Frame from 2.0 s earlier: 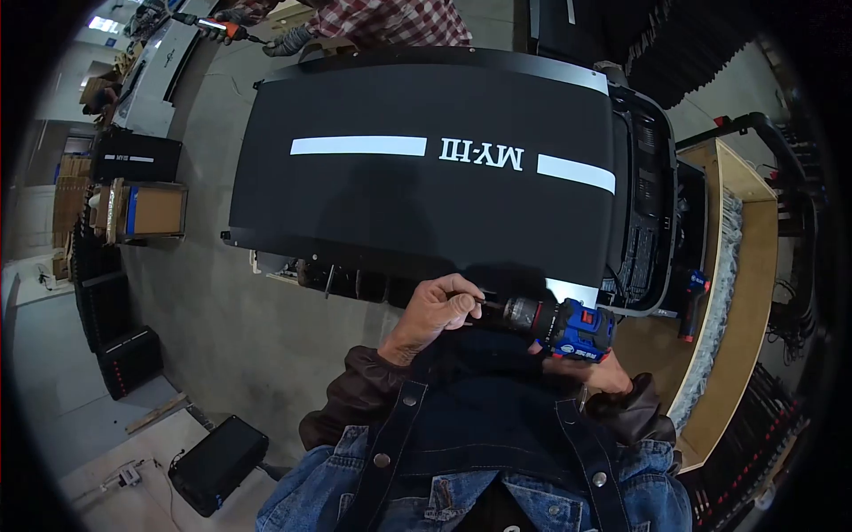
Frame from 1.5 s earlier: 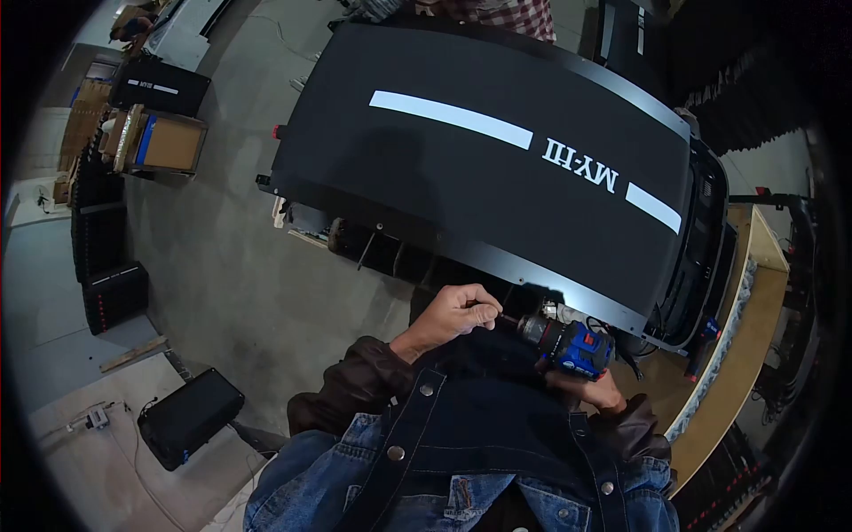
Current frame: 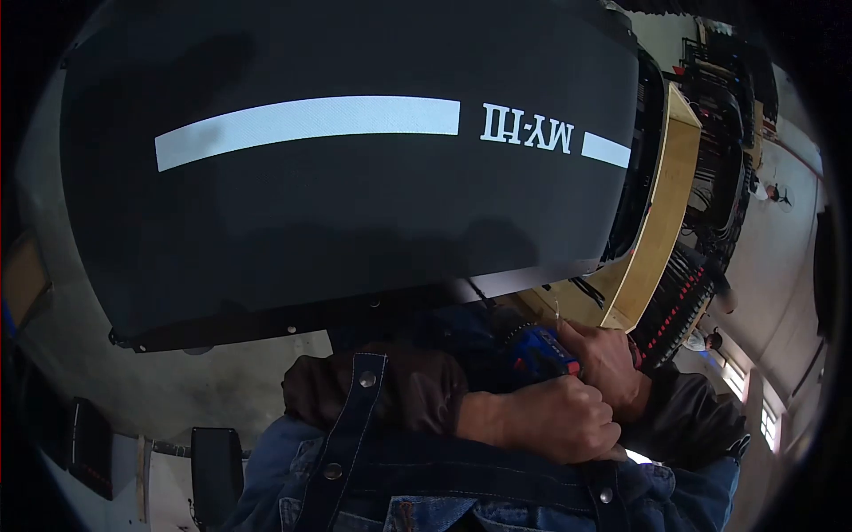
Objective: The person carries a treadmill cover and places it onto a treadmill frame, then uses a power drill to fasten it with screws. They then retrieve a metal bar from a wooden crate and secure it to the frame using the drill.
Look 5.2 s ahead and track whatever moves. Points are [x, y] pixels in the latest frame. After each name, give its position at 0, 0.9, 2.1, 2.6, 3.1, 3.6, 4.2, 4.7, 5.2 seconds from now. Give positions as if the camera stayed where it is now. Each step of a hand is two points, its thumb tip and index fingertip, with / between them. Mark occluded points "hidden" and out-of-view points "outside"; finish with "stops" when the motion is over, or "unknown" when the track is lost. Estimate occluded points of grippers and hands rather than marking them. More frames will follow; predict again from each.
blue cordless drill with short bit: [539, 352] [571, 340] [388, 409] [294, 433] [293, 413] [346, 398] [324, 439] [238, 428] [173, 428]
left hand: [611, 452]/[585, 432] [429, 342]/[432, 306] [287, 340]/[313, 358] outside outside/[338, 524] [157, 367]/[163, 338] [195, 437]/[198, 420] [163, 416]/[158, 409] [116, 390]/[106, 388]
right hand: [555, 366]/[548, 320] [549, 380]/[544, 354] [375, 435]/[373, 415] [340, 446]/[323, 402] [342, 421]/[321, 370] [373, 432]/[336, 395] [325, 470]/[302, 449] [246, 462]/[234, 431] [186, 455]/[171, 424]

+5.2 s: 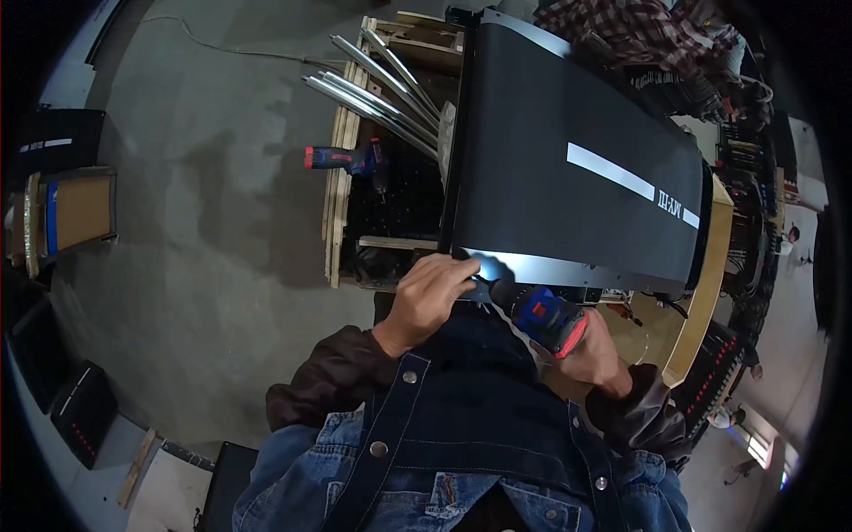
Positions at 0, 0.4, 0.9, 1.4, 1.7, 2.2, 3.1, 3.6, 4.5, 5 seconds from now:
blue cordless drill with short bit: [549, 319] [518, 315] [517, 314] [591, 325] [614, 343] [588, 280] hidden hidden hidden hidden
metal roller bar with black pulley: hidden hidden hidden hidden hidden hidden hidden [677, 216] [732, 321] [691, 356]
clear plastic wrap: hidden hidden hidden hidden hidden hidden hidden hidden [729, 334] [671, 420]
left hand: [476, 285]/[481, 275] [584, 395]/[579, 380] [581, 362]/[583, 344] [598, 395]/[593, 390] [574, 312]/[570, 314] [552, 299]/[544, 295] [719, 311]/[718, 307] [705, 251]/[705, 247] [731, 314]/[734, 315] [690, 362]/[688, 353]
right hand: [539, 354]/[539, 319] [537, 322]/[525, 287] [533, 313]/[516, 278] [607, 352]/[602, 325] [614, 353]/[617, 344] [605, 292]/[616, 285] [704, 289]/[701, 286] [680, 214]/[677, 216] [730, 343]/[731, 332] [671, 425]/[668, 426]

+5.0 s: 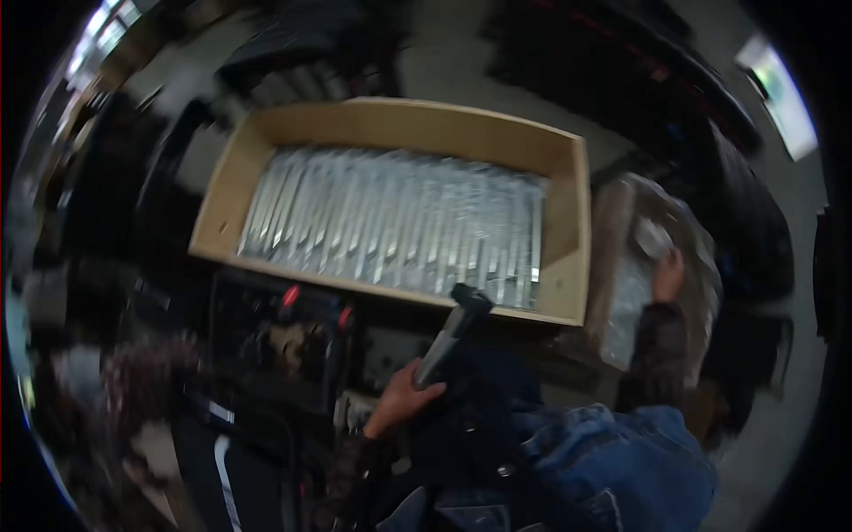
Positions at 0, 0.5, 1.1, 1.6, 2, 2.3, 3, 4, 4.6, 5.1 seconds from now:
metal roller bar with black pulley: [445, 343] [339, 452] [255, 448] [280, 450] [289, 473] [284, 480] [164, 436] [272, 496] [268, 492] [268, 474]
black rubber drive belt: hidden hidden hidden [250, 437] [271, 474] [262, 465] [143, 375] hidden hidden hidden
left hand: [442, 386]/[431, 371] [348, 471]/[340, 430] [250, 453]/[256, 437] [275, 457]/[273, 440] [294, 459]/[279, 453] [268, 483]/[268, 466] [170, 445]/[165, 444] [281, 508]/[285, 507] [286, 487]/[290, 490] [277, 471]/[276, 478]
right hand: [662, 250]/[664, 249] [317, 290]/[317, 285] [305, 359]/[302, 359] [232, 423]/[240, 428] [272, 476]/[272, 471] [270, 464]/[261, 450] [137, 384]/[149, 377] [163, 462]/[170, 448] [158, 435]/[165, 423] [165, 401]/[173, 393]

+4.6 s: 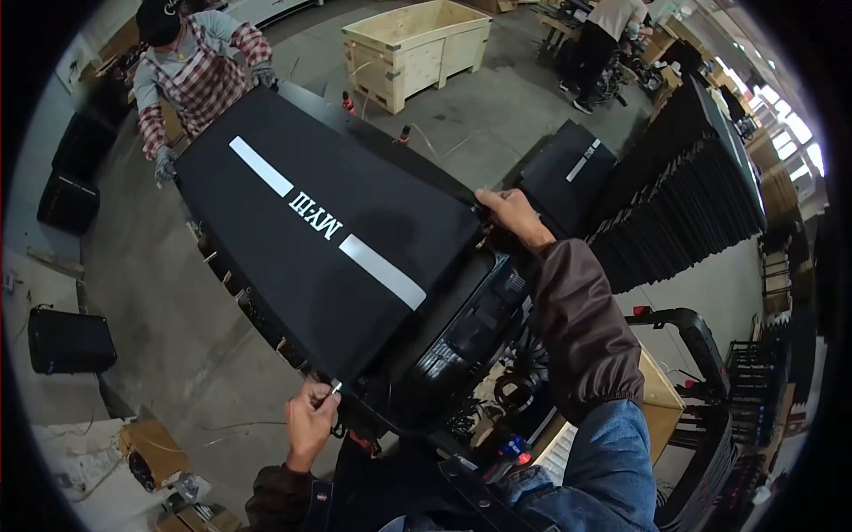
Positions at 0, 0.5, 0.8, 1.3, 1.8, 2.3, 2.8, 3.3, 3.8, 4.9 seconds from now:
metal roller bar with black pulley: [335, 387] [361, 403] [364, 395] hidden hidden hidden hidden hidden hidden hidden
long black bolt: hidden hidden hidden hidden hidden hidden [476, 436] [392, 419] stops
left hand: [334, 397]/[327, 394] [360, 415]/[352, 412] [362, 406]/[357, 401] [368, 400]/[362, 392] [372, 400]/[361, 393] [362, 408]/[358, 398] [354, 397]/[362, 389] [372, 394]/[376, 394] [356, 391]/[368, 396] [366, 391]/[365, 389]
right hand: [478, 192]/[488, 215] [514, 235]/[516, 256] [514, 230]/[516, 244] [523, 340]/[517, 348] [436, 411]/[443, 409] [431, 400]/[433, 399] [480, 445]/[476, 436] [392, 431]/[393, 430] [388, 425]/[393, 422] [394, 431]/[401, 418]

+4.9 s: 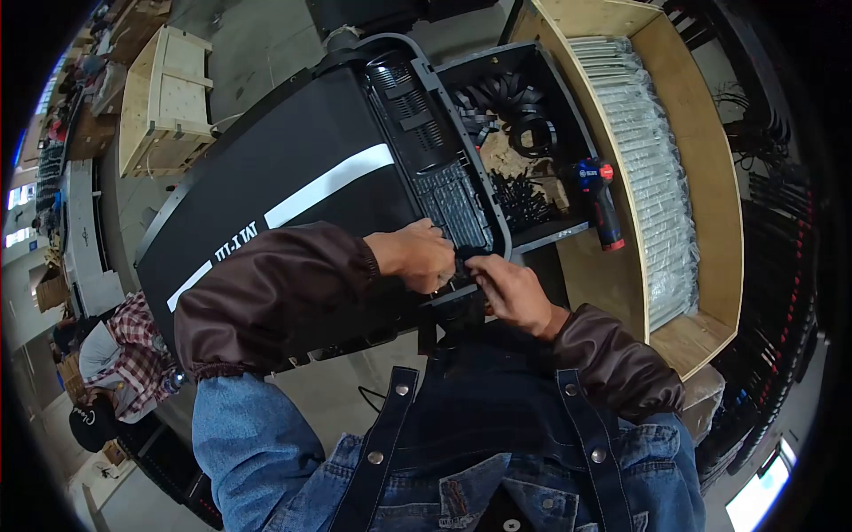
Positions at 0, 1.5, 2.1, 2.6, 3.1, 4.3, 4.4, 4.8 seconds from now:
blue cordless drill with long bit: [596, 188] [590, 290] [595, 266] [599, 262] [592, 249] [578, 240] [578, 241] [579, 227]
left hand: [427, 283]/[425, 282] [430, 289]/[427, 284] [427, 284]/[427, 282] [432, 292]/[432, 280] [426, 295]/[443, 271] [340, 291]/[315, 276] stops
right hand: [485, 280]/[473, 264] [581, 323]/[573, 300] [590, 300]/[583, 283] [591, 296]/[585, 274] [588, 283]/[582, 266] [575, 276]/[566, 258] [575, 275]/[565, 257] [584, 260]/[571, 230]

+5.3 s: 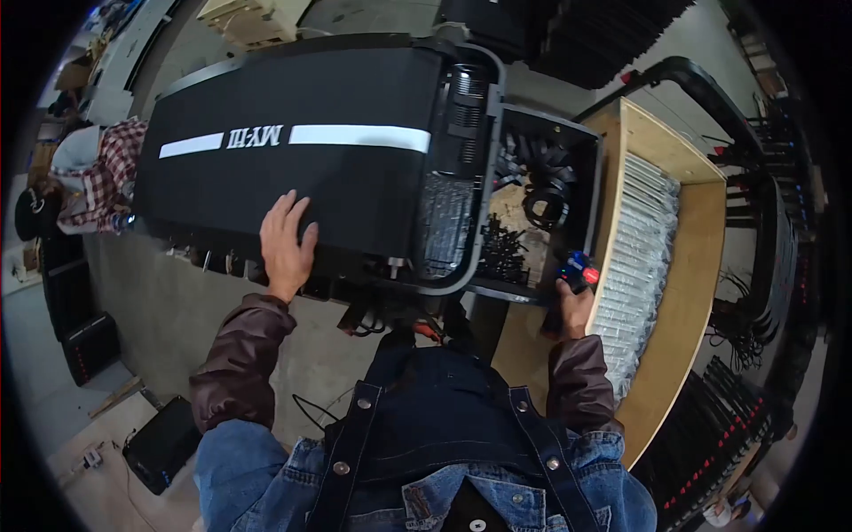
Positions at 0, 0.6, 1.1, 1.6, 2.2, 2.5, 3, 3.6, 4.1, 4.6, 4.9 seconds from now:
left hand: [313, 225]/[304, 199] [272, 243]/[265, 216] [205, 232]/[199, 210] [212, 241]/[207, 217] [203, 242]/[198, 218] [192, 250]/[186, 228] [197, 251]/[189, 228] [196, 271]/[177, 239] [195, 270]/[175, 238] [186, 257]/[181, 238] [179, 257]/[176, 239]
right hand: [561, 281]/[569, 279] [481, 339]/[489, 333] [345, 251]/[357, 243] [327, 223]/[339, 217] [311, 225]/[308, 221] [317, 239]/[311, 233] [333, 243]/[329, 241] [329, 242]/[324, 240] [333, 241]/[330, 239] [333, 241]/[329, 239] [348, 247]/[342, 242]

